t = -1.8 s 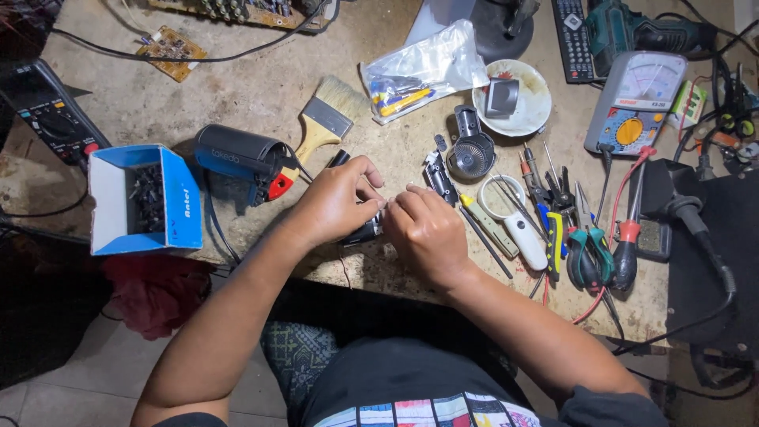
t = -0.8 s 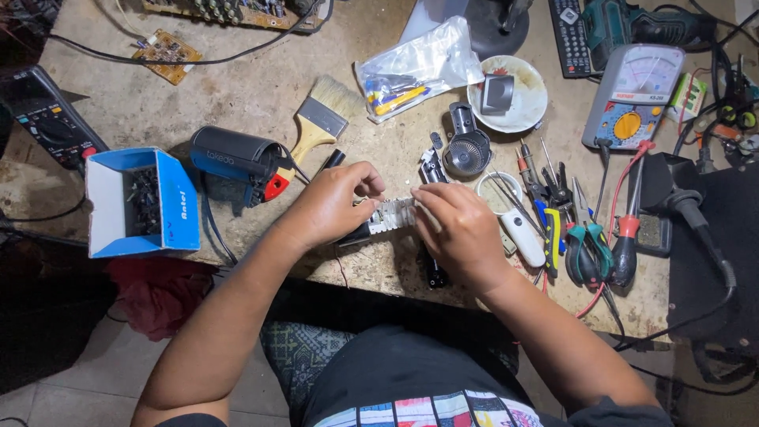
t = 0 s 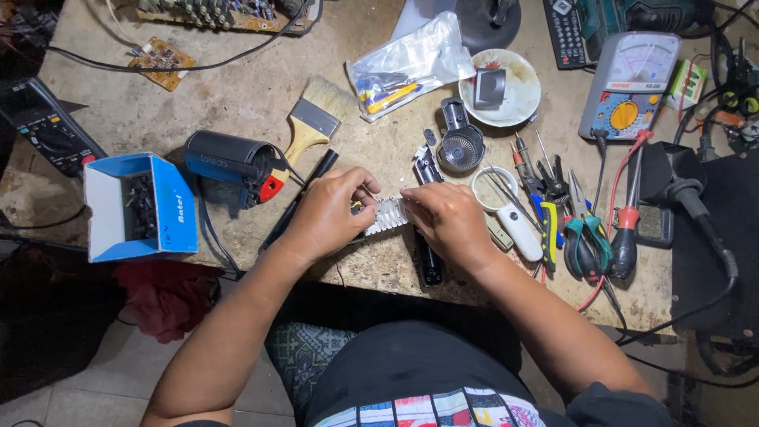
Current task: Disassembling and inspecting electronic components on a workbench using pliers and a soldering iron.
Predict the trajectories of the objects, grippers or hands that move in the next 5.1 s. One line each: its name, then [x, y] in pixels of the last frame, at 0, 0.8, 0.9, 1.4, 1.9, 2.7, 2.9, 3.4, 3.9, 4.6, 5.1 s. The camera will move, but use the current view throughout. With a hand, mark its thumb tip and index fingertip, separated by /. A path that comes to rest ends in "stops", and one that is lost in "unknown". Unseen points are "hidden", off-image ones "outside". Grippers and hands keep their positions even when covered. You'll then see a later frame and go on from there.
hair dryer motor and heating element assembly: [379, 216] [367, 221] [367, 221] [370, 230] [362, 215] [362, 205] [357, 202] [365, 206] [375, 207] stops
black soldering iron: [706, 222] [706, 222] [706, 222] [706, 222] [706, 222] [706, 222] [706, 222] [706, 222] [706, 222] [744, 292] [732, 298]
left hand: [373, 211]/[373, 196] [347, 248]/[346, 200] [348, 251]/[347, 203] [352, 253]/[356, 219] [360, 237]/[358, 214] [360, 234]/[353, 208] [363, 236]/[344, 204] [354, 231]/[348, 215] [366, 227]/[356, 203] [329, 250]/[305, 235] [317, 246]/[296, 236]
right hand: [407, 205]/[403, 198] [401, 253]/[418, 196] [407, 263]/[413, 208] [425, 235]/[426, 213] [412, 206]/[407, 204] [408, 201]/[405, 198] [416, 208]/[416, 202] [474, 262]/[475, 258] [568, 257]/[576, 241] [732, 281]/[742, 270] [719, 286]/[715, 273]

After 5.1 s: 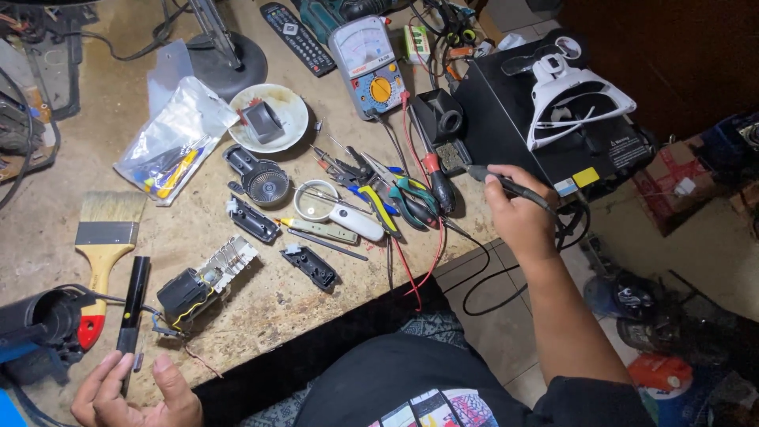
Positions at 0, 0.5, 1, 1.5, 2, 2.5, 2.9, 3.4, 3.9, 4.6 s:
black soldering iron: [504, 183] [506, 190] [420, 211] [356, 212] [313, 200] [303, 185] [278, 269] [296, 246] [305, 212] [253, 244]
left hand: [155, 354]/[126, 360] outside [217, 353]/[247, 331] [209, 401]/[207, 405] outside outside [191, 409]/[224, 395] outside outside [230, 352]/[251, 331]
right hand: [493, 179]/[489, 171] [499, 183]/[497, 166] [419, 213]/[417, 188] [363, 224]/[362, 200] [314, 215]/[317, 184] [308, 188]/[309, 175] [281, 318]/[266, 300] [316, 271]/[303, 241] [316, 223]/[311, 197] [266, 266]/[252, 262]

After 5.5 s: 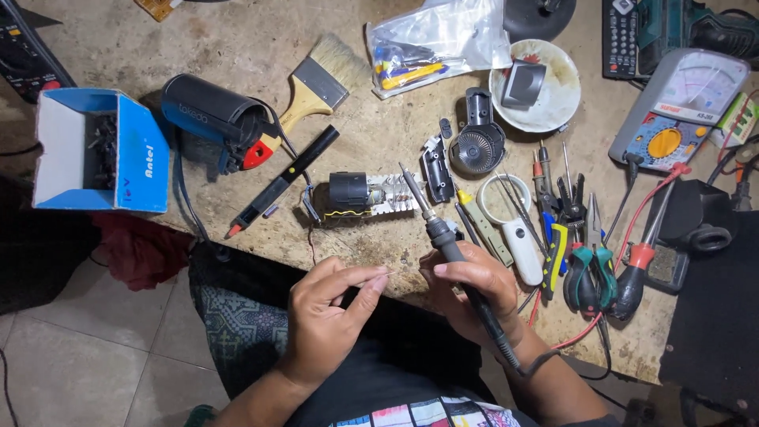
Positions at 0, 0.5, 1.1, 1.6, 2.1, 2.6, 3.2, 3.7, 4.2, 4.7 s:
black soldering iron: [454, 257] [576, 209] [470, 191] [462, 190] stops
thin silver solder wire: [387, 269] [350, 242] [350, 232] [351, 229] stops
left hand: [383, 281]/[384, 267] [345, 256]/[333, 258] [337, 246]/[337, 254] [339, 243]/[339, 251] [339, 244]/[340, 252] [343, 245]/[342, 252] [345, 243]/[344, 251] [349, 239]/[348, 247] stops
right hand: [428, 276]/[440, 271] [560, 227]/[578, 185] [460, 183]/[443, 184] [454, 183]/[438, 184] [453, 184]/[437, 183] stops

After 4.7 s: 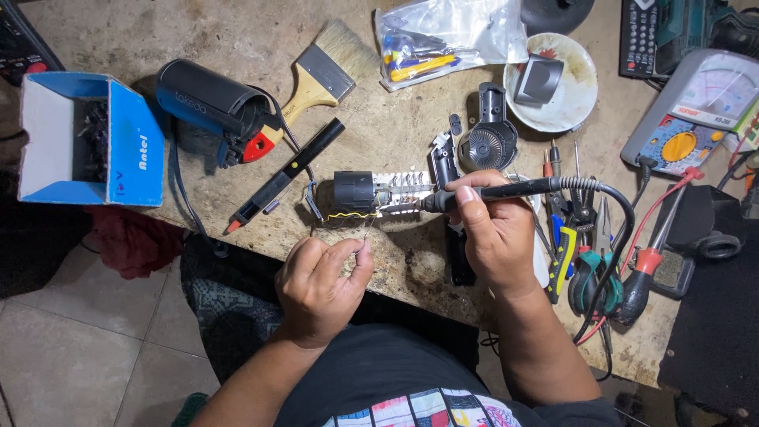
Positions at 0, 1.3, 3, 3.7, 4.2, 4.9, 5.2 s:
black soldering iron: [476, 196] [475, 196] [756, 309] [733, 281] stops
thin silver solder wire: [366, 231] [368, 231] hidden hidden hidden [263, 289] [256, 295]
right hand: [467, 191]/[450, 188] [463, 191]/[447, 188] [758, 299]/outside [693, 286]/[713, 278] [385, 281]/[380, 276] [363, 263]/[360, 271] [375, 262]/[377, 263]

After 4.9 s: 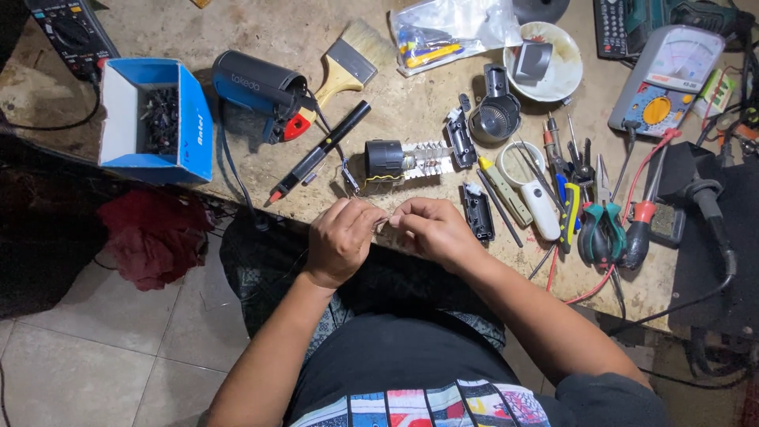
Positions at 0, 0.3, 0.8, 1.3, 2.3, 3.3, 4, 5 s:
black soldering iron: [714, 216] [714, 216] [714, 216] [714, 216] [714, 216] [714, 216] [723, 220] [496, 234]
thin silver solder wire: [301, 257] [297, 262] [305, 268] [305, 268] hidden hidden hidden [392, 206]
left hand: [379, 213]/[382, 214] [377, 220]/[381, 214] [214, 304]/[224, 309] [263, 281]/[270, 275] [355, 225]/[350, 229] [403, 220]/[406, 217] [405, 220]/[403, 221] [394, 214]/[385, 218]
right hand: [395, 219]/[392, 227] [406, 217]/[406, 221] [562, 244]/[548, 240] [373, 244]/[374, 239] [407, 214]/[407, 212] [430, 221]/[432, 210] [727, 224]/[733, 216] [510, 241]/[500, 227]

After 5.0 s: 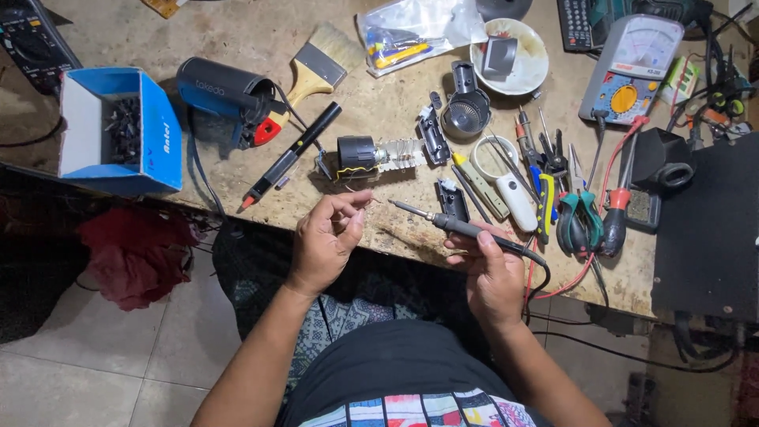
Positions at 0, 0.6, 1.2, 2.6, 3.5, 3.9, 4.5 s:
black soldering iron: [468, 230] [464, 229] [462, 230] [461, 231] [469, 230] [646, 254] [704, 219]
left hand: [362, 214]/[354, 219] [364, 213]/[357, 218] [364, 213]/[357, 218] [366, 213]/[358, 216] [369, 215]/[361, 217] [375, 222]/[370, 224] [361, 236]/[360, 236]
right hand: [482, 235]/[472, 223] [478, 235]/[467, 221] [477, 236]/[467, 222] [474, 237]/[465, 223] [483, 237]/[475, 222] [651, 266]/[649, 248] [699, 213]/[710, 204]

